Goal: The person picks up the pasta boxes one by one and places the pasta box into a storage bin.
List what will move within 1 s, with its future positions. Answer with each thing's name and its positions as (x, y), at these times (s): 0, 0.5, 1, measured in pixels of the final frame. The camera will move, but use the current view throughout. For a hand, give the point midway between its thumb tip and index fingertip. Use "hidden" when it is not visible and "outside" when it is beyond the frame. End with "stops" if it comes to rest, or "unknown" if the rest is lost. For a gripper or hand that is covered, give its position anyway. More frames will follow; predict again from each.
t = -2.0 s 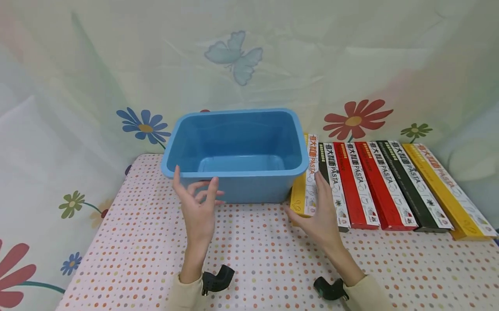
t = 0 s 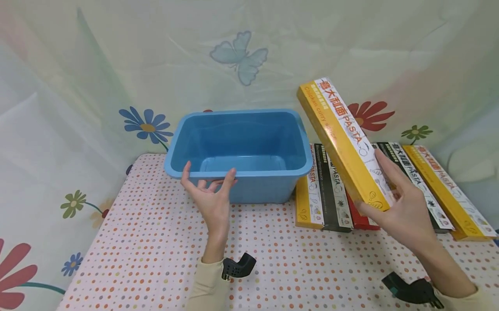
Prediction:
yellow and white pasta box: (345, 143) (274, 126) (251, 152)
right hand: (375, 176) (318, 142) (285, 150)

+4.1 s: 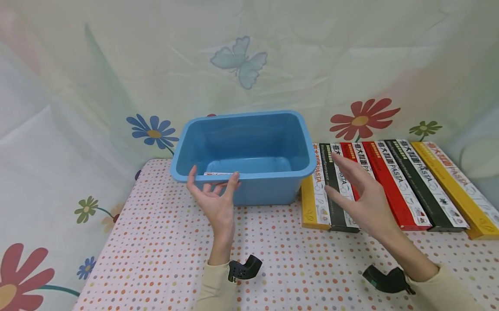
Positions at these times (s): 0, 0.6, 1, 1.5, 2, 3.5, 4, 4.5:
yellow and white pasta box: (315, 187) (315, 187) (314, 186) (313, 186) (314, 186) (328, 196) (373, 167) (290, 134)
right hand: (339, 171) (333, 210) (332, 209) (332, 216) (326, 207) (349, 216) (412, 200) (341, 140)

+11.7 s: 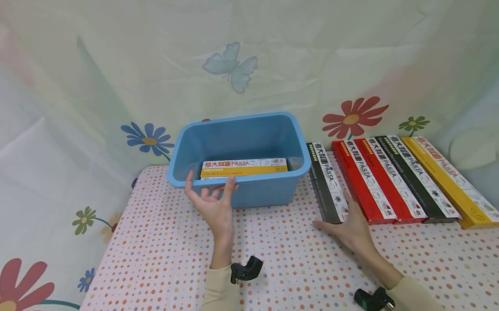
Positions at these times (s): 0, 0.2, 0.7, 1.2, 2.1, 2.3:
black and white pasta box: (327, 181) (329, 182) (337, 182) (347, 154) (245, 152) (243, 161)
right hand: (342, 205) (346, 206) (360, 202) (378, 180) (283, 149) (279, 156)

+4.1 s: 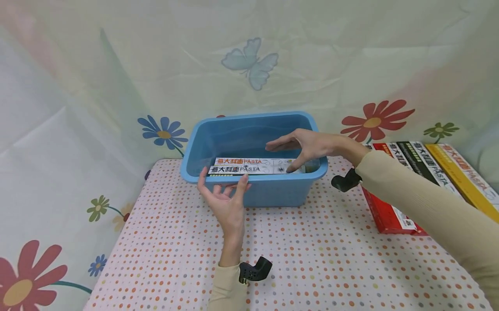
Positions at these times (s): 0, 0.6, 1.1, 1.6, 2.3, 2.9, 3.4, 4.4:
red and white pasta box: (388, 208) (388, 208) (388, 208) (388, 208) (387, 187) (373, 190) (364, 192) (347, 150)
right hand: (287, 159) (332, 145) (411, 182) (411, 202) (398, 207) (390, 210) (393, 210) (401, 164)

